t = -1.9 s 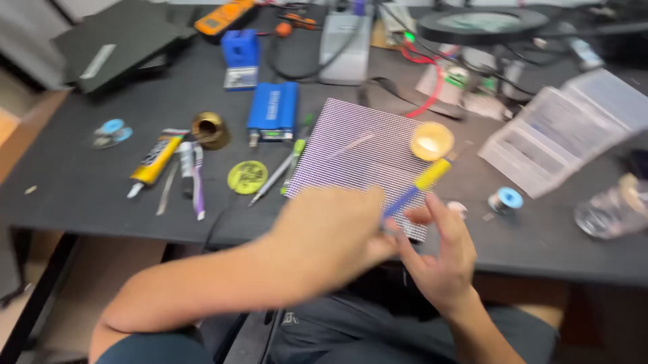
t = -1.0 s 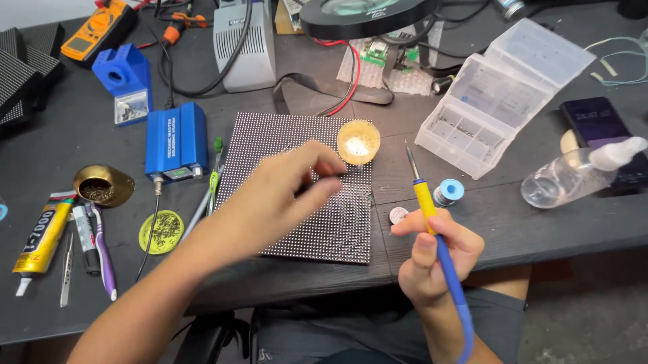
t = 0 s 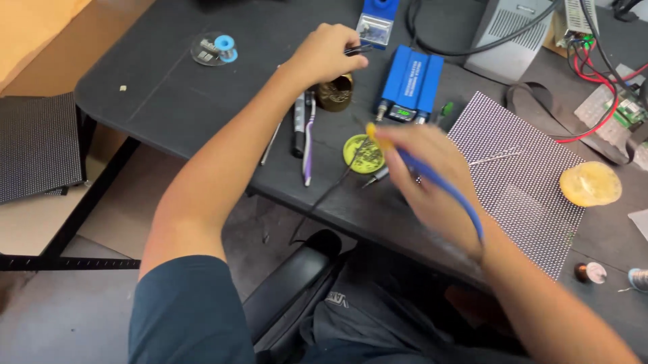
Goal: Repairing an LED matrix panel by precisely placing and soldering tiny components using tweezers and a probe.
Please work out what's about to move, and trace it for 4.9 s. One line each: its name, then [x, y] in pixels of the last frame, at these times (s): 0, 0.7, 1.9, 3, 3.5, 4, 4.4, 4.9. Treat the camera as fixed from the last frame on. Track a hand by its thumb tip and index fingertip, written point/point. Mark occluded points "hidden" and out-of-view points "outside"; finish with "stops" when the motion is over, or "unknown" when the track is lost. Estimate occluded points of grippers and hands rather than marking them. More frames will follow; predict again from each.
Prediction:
yellow and blue soldering iron: [400, 152] [345, 87] [513, 176] outside [603, 289] [607, 280] [604, 285] [599, 289]
black tweezers: [356, 50] [355, 51] [361, 49] [627, 181] [603, 194] [598, 204] stops
left hand: [363, 61]/[343, 59] [359, 63]/[349, 61] [377, 61]/[367, 58] [646, 194]/[641, 194] [608, 203]/[622, 193] [599, 208]/[616, 198] [598, 208]/[614, 199] [597, 207]/[611, 200]
right hand: [384, 153]/[370, 135] [339, 84]/[333, 87] [499, 178]/[487, 141] outside [603, 306]/[591, 290] [608, 293]/[594, 285] [605, 299]/[591, 291] [603, 306]/[590, 295]

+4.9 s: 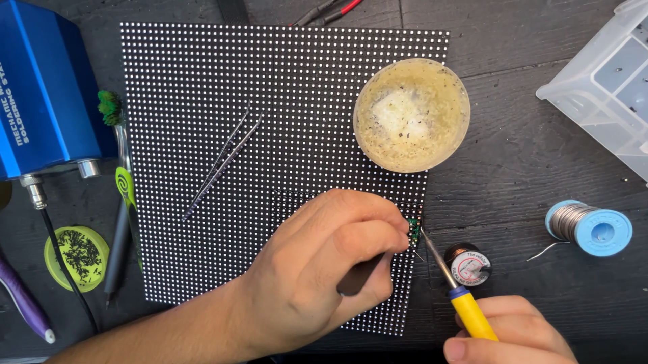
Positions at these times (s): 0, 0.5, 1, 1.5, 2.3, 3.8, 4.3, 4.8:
yellow and blue soldering iron: [476, 320] [474, 318] [470, 314] [468, 313] [463, 314] stops
black tweezers: [362, 272] [368, 279] stops
right hand: outside/[457, 343] outside/[449, 345] outside/[445, 339] outside/[448, 335] outside/[442, 336] [448, 363]/[439, 339] outside/[440, 339] outside/[441, 341]

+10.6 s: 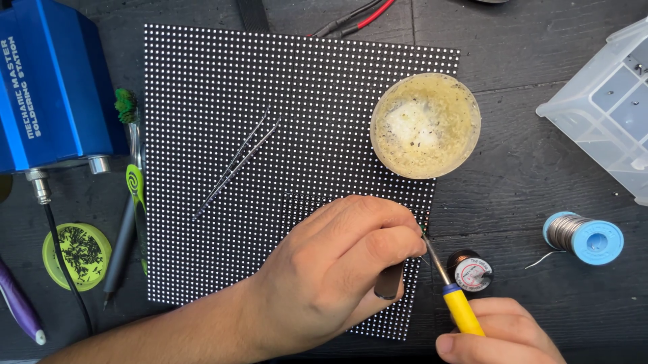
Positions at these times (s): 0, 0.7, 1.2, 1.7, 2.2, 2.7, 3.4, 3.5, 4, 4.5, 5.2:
yellow and blue soldering iron: [465, 314] [462, 313] [463, 314] [463, 315] [479, 322] outside outside outside outside outside hidden
black tweezers: [390, 279] [390, 278] [390, 279] [390, 281] [389, 278] [389, 284] [358, 260] [367, 263] [381, 263] outside outside
round yellow flux tub: [425, 125] [425, 125] [425, 125] [425, 125] [425, 125] [425, 125] [425, 125] [425, 125] [425, 125] [425, 125] [555, 140]
left hand: [401, 247]/[419, 242] [400, 249]/[419, 242] [402, 253]/[421, 242] [399, 250]/[418, 244] [399, 254]/[415, 248] [402, 301]/[416, 291] [389, 298]/[400, 288] [385, 297]/[401, 290] [393, 268]/[403, 268] outside [549, 199]/[601, 120]
right hand: outside/[445, 343] outside/[443, 341] outside/[443, 341] outside/[441, 343] outside/[457, 348] outside outside outside outside outside unknown

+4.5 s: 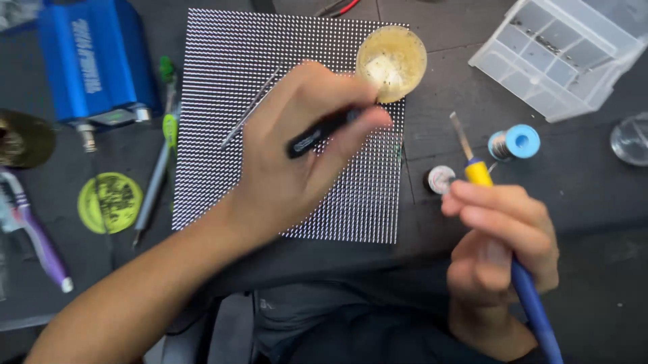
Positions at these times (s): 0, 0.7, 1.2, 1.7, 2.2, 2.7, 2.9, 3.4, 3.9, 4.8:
yellow and blue soldering iron: [492, 202] outside outside [442, 293] [442, 288] [446, 286] [443, 289] [446, 292] [443, 292] [441, 295]
black tweezers: [326, 128] [247, 191] [187, 239] [136, 243] [152, 262] [157, 272] [172, 276] stops
round yellow flux tub: [390, 64] [448, 32] [435, 36] stops
LED matrix panel: [292, 126] [292, 126] [292, 126] [296, 126] [300, 122] [300, 152] [298, 163] [294, 172] [293, 175] [296, 178]
left hand: [379, 120]/[368, 97] [467, 93]/[475, 21] [260, 278]/[175, 199] [249, 271]/[186, 258] [229, 246]/[180, 253] [225, 237]/[166, 249] [227, 244]/[176, 251] [225, 246]/[184, 254] [224, 246]/[183, 248] [222, 248]/[182, 249]
right hand: [495, 235]/[476, 219] outside outside [398, 289]/[388, 292] [398, 304]/[389, 293] [404, 310]/[399, 292] [402, 313]/[397, 297] [400, 315]/[397, 304] [400, 321]/[396, 307] [401, 321]/[397, 308]

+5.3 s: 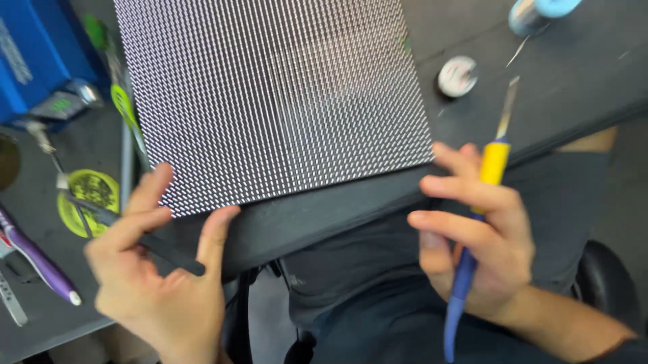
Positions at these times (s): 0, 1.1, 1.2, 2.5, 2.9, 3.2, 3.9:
yellow and blue soldering iron: [485, 194] [553, 166] [579, 148] [457, 115] [407, 135] [326, 85] [379, 92]
black tweezers: [137, 235] [307, 208] [294, 131] [496, 117] [511, 159] outside outside
LED matrix panel: [278, 81] [260, 65] stops
left hand: [231, 203]/[159, 221] [338, 206]/[322, 165] [334, 126]/[339, 89] [478, 162]/[477, 142] [425, 166]/[405, 162] [341, 136]/[326, 112] [392, 131]/[391, 99]
right hand: [434, 225]/[417, 218] [492, 209]/[508, 205] [526, 210]/[539, 202] [474, 203]/[488, 92] [460, 259]/[468, 27] outside outside

